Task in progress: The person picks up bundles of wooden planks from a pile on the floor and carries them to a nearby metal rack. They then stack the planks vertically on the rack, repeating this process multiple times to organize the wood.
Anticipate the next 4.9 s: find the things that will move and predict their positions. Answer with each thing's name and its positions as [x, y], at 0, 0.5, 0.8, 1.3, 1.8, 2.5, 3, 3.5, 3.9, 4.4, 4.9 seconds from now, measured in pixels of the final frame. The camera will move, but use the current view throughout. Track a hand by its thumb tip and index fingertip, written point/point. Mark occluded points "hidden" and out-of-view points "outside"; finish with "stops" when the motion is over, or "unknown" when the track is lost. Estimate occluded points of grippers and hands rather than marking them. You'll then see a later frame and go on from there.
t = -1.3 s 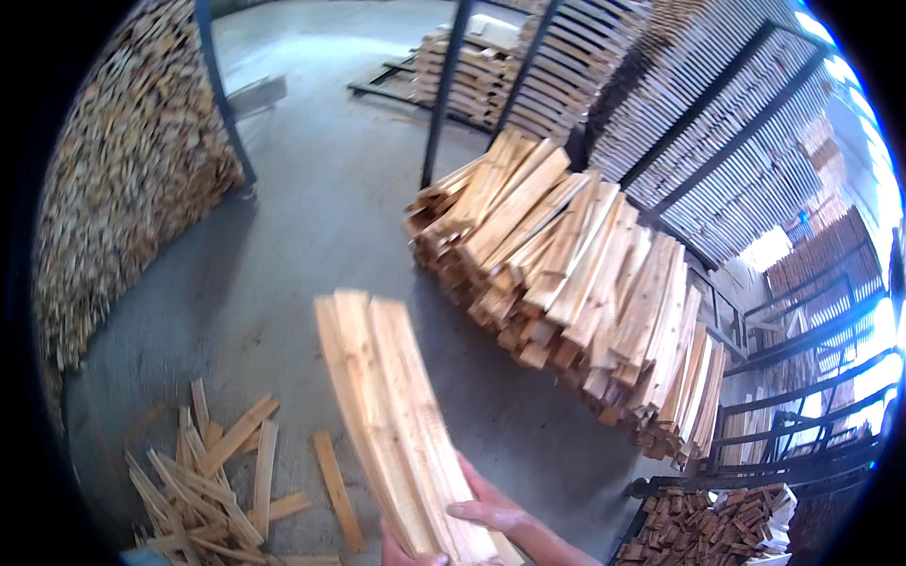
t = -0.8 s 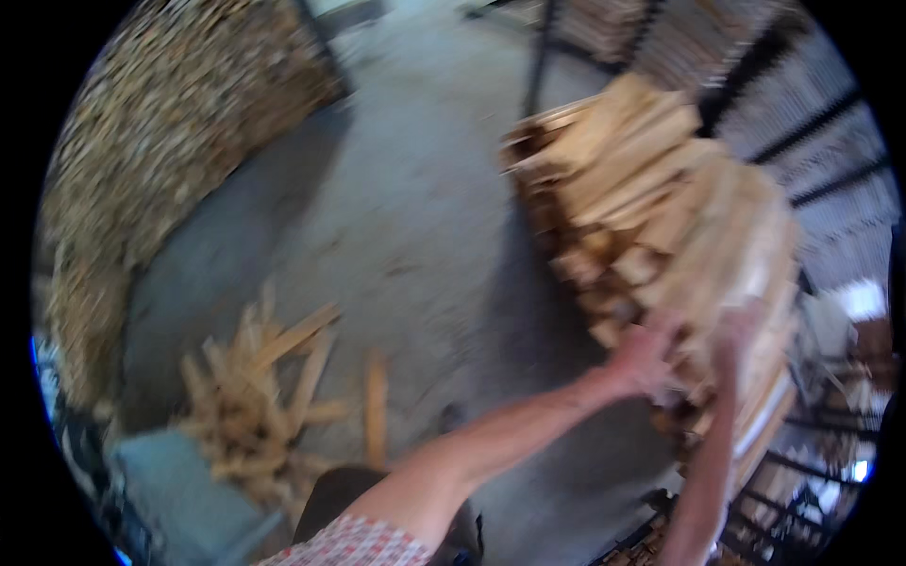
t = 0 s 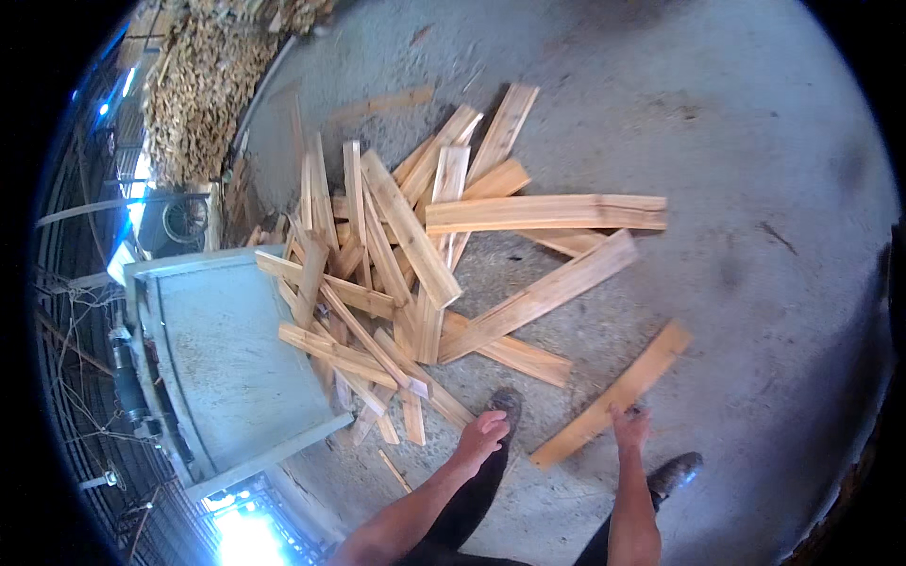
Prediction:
orange-brown wooden plank: [614, 396] [614, 396] [627, 408] [472, 187] [422, 323] [409, 265] [444, 289] [431, 283] [422, 268] [391, 241] [412, 161]
bundle of pale wooden planks: hidden hidden hidden hidden hidden [419, 230] [445, 227] [460, 253] [463, 257] [422, 224] [434, 131]
left hand: [509, 426]/[507, 416] [475, 418]/[484, 413] [485, 410]/[493, 410] [575, 392]/[552, 379] [520, 309]/[525, 307] [439, 308]/[449, 304] [490, 318]/[501, 331] [490, 295]/[512, 296] [485, 280]/[504, 272] [430, 226]/[453, 213] [407, 26]/[456, 39]
right hand: [618, 413]/[651, 413] [632, 396]/[669, 403] [649, 398]/[660, 399] [547, 267]/[550, 223] [416, 245]/[411, 227] [439, 176]/[438, 167] [432, 152]/[411, 150] [451, 203]/[440, 189] [442, 217]/[444, 209] [392, 188]/[407, 186] [379, 38]/[408, 50]

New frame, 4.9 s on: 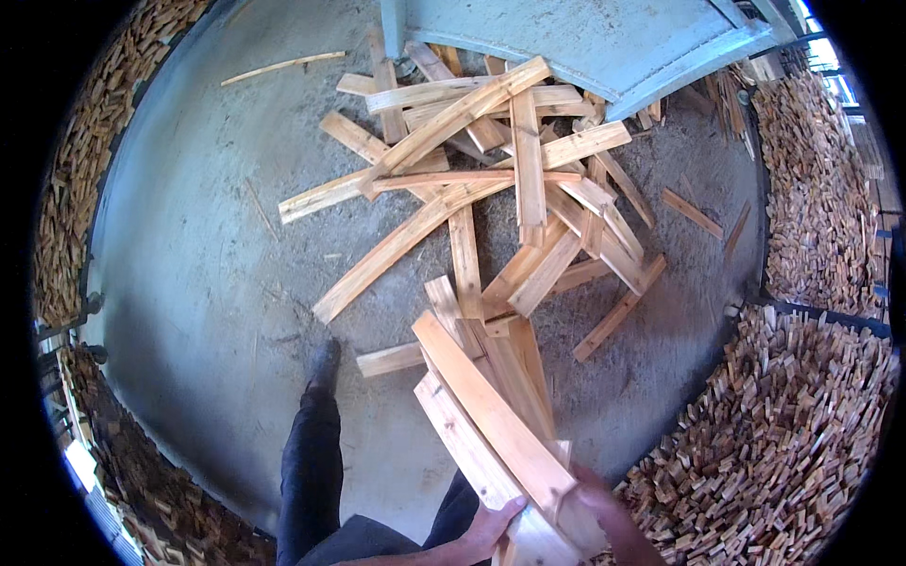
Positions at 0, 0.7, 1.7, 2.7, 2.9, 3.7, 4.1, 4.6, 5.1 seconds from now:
orange-brown wooden plank: [493, 410] [470, 406] hidden hidden hidden hidden hidden hidden hidden
bundle of pale wooden planks: [498, 424] [479, 440] [433, 408] hidden outside [211, 561] [204, 547] [203, 562] outside
left hand: [522, 498]/[513, 484] [484, 474]/[481, 466] [442, 513]/[428, 472] unknown
right hand: [554, 474]/[546, 459] [521, 474]/[533, 450] [420, 488]/[453, 445] unknown

